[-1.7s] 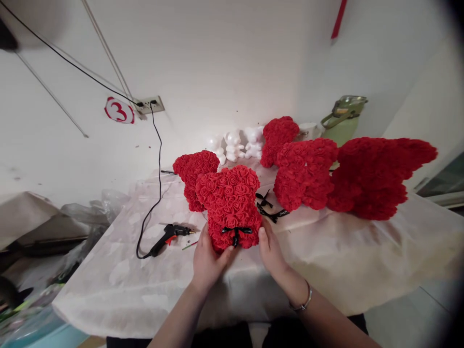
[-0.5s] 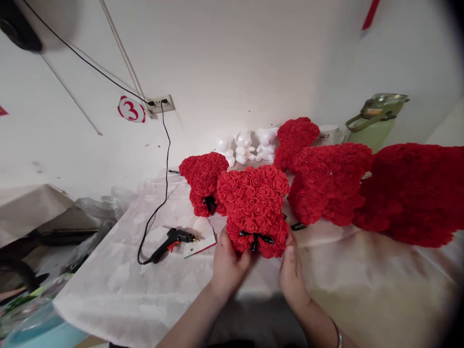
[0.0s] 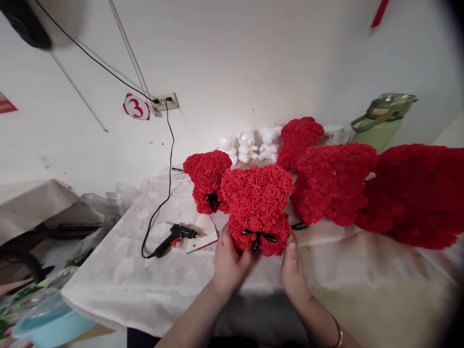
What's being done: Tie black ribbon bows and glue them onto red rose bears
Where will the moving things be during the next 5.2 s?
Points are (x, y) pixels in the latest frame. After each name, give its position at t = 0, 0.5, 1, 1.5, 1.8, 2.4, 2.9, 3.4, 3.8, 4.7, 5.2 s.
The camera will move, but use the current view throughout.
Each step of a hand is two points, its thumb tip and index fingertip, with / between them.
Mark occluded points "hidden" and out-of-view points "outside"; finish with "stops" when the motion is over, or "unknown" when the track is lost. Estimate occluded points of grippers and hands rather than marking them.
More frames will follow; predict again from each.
red rose bear with black bow: (257, 208) (253, 207) (235, 199) (222, 197) (223, 197) (224, 196) (242, 180) (262, 169) (265, 170) (260, 171) (260, 171)
black ribbon bow: (278, 207) (278, 207) (278, 207) (278, 207) (278, 207) (273, 205) (276, 235) (272, 232) (272, 233) (256, 253) (249, 240)
black ribbon bow: (299, 226) (299, 226) (299, 226) (286, 218) (292, 223) hidden hidden (297, 239) (298, 240) (276, 257) (266, 249)
left hand: (245, 247)/(235, 224) (245, 246)/(231, 225) (235, 241)/(225, 234) (233, 240)/(221, 234) (233, 240)/(221, 232) (233, 242)/(221, 235) (245, 222)/(234, 212) (255, 195)/(244, 188) (259, 202)/(242, 186) (268, 257)/(266, 243) (241, 234)/(246, 238)
right hand: (289, 244)/(286, 224) (286, 243)/(283, 223) (283, 241)/(283, 224) (273, 232)/(273, 224) (291, 229)/(284, 223) (278, 217)/(272, 218) (287, 252)/(279, 241) (286, 254)/(279, 240) (286, 254)/(279, 240) (272, 260)/(266, 252) (265, 230)/(265, 240)

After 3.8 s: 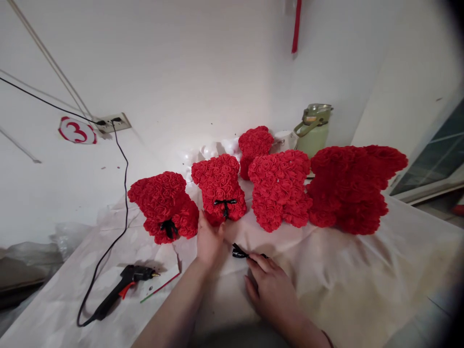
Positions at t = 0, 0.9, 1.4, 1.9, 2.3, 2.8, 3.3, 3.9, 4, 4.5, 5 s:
red rose bear: (280, 189) (280, 189) (280, 189) (280, 189) (280, 189) (280, 189) (280, 189) (266, 193) (266, 193) (281, 194) (230, 204)
black ribbon bow: (239, 252) (217, 286) (209, 268) (201, 260) (203, 260) (205, 267) (205, 264) (206, 263) (206, 264) (206, 264) (227, 310)
black ribbon bow: (261, 257) (238, 287) (227, 281) (249, 253) (248, 253) (246, 251) (254, 259) stops
left hand: (222, 222)/(203, 207) (227, 290)/(227, 271) (201, 266)/(209, 268) (192, 262)/(204, 258) (198, 266)/(201, 262) (202, 272)/(201, 274) (202, 269)/(202, 269) (201, 270)/(202, 270) (201, 271)/(202, 270) (201, 271)/(204, 271) (222, 314)/(228, 314)
right hand: (251, 276)/(246, 260) (233, 291)/(226, 284) (223, 256)/(226, 268) (242, 255)/(244, 241) (243, 257)/(248, 239) (251, 257)/(258, 239) (279, 175)/(294, 151) (274, 168)/(269, 161) (273, 174)/(269, 161) (293, 162)/(285, 154) (254, 153)/(246, 163)

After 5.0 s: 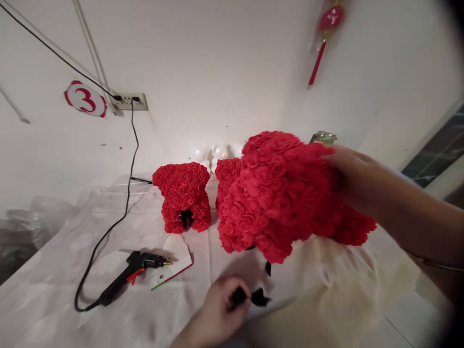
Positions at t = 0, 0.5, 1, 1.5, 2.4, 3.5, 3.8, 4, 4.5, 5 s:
red rose bear: (276, 198) (222, 231) (226, 232) (231, 231) stops
black ribbon bow: (250, 297) (255, 310) (254, 303) (244, 298) outside outside outside outside (242, 343) (253, 347)
left hand: (245, 300)/(251, 301) (246, 319)/(257, 316) (243, 316)/(254, 308) (243, 306)/(247, 304) (241, 344)/outside outside outside outside (139, 284)/(121, 279) (143, 277)/(124, 283)
right hand: (315, 157)/(303, 164) (239, 200)/(236, 190) (259, 190)/(255, 180) (258, 326)/(251, 312) (270, 312)/(240, 297) outside outside outside outside/(247, 347) outside

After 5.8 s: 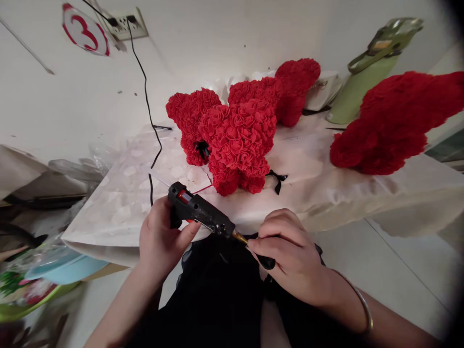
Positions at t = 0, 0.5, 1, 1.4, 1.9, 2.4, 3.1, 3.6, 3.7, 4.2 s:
black ribbon bow: (252, 246) (253, 246) (249, 241) (243, 238) (238, 233) (249, 199) (244, 173) stops
black hot glue gun: (196, 209) (194, 211) (188, 207) (162, 181) (167, 182) stops
left hand: (195, 215)/(181, 204) (194, 215)/(179, 204) (188, 213)/(173, 204) (169, 188)/(156, 188) (202, 212)/(199, 193) (221, 183)/(209, 162) (225, 173)/(216, 155) stops
right hand: (254, 239)/(253, 251) (258, 241)/(256, 253) (258, 241)/(253, 251) (250, 237)/(248, 242) (247, 234)/(244, 236) (255, 201)/(252, 199) (247, 170)/(255, 163) (249, 171)/(266, 146) stops

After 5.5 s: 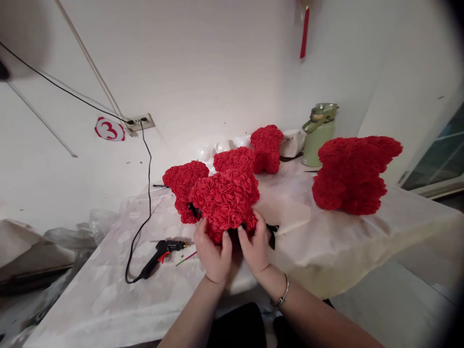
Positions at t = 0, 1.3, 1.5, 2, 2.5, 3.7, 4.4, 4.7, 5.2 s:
red rose bear: (226, 204) (226, 205) (227, 205) (226, 204) (225, 203) (226, 208) (230, 210) (238, 214) (239, 216)
black ribbon bow: (237, 230) (238, 234) (239, 234) (238, 233) (238, 231) (236, 233) (245, 236) (253, 242) (256, 242)
left hand: (224, 233)/(205, 217) (224, 237)/(208, 219) (225, 237)/(210, 219) (231, 233)/(210, 219) (232, 236)/(211, 219) (205, 234)/(201, 219) (216, 248)/(202, 224) (221, 260)/(205, 230) (224, 256)/(207, 227)
right hand: (240, 226)/(252, 209) (239, 230)/(254, 210) (239, 229)/(254, 209) (236, 232)/(257, 209) (240, 231)/(257, 208) (236, 235)/(256, 213) (241, 235)/(249, 220) (246, 239)/(254, 221) (250, 240)/(258, 222)

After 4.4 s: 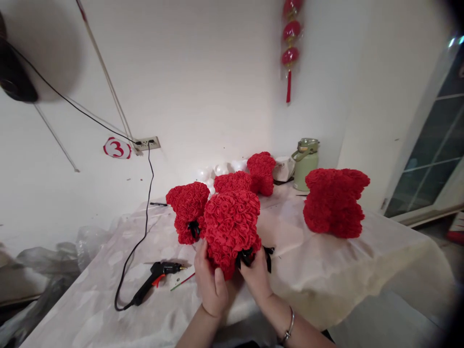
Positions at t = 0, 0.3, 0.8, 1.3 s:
red rose bear: (231, 230) (238, 233) (240, 236) (206, 247)
black ribbon bow: (244, 257) (251, 263) (254, 264) (224, 276)
left hand: (217, 267)/(205, 242) (222, 279)/(208, 248) (226, 275)/(210, 245) (195, 284)/(181, 262)
right hand: (240, 256)/(248, 240) (245, 261)/(252, 242) (249, 261)/(256, 244) (231, 285)/(242, 248)

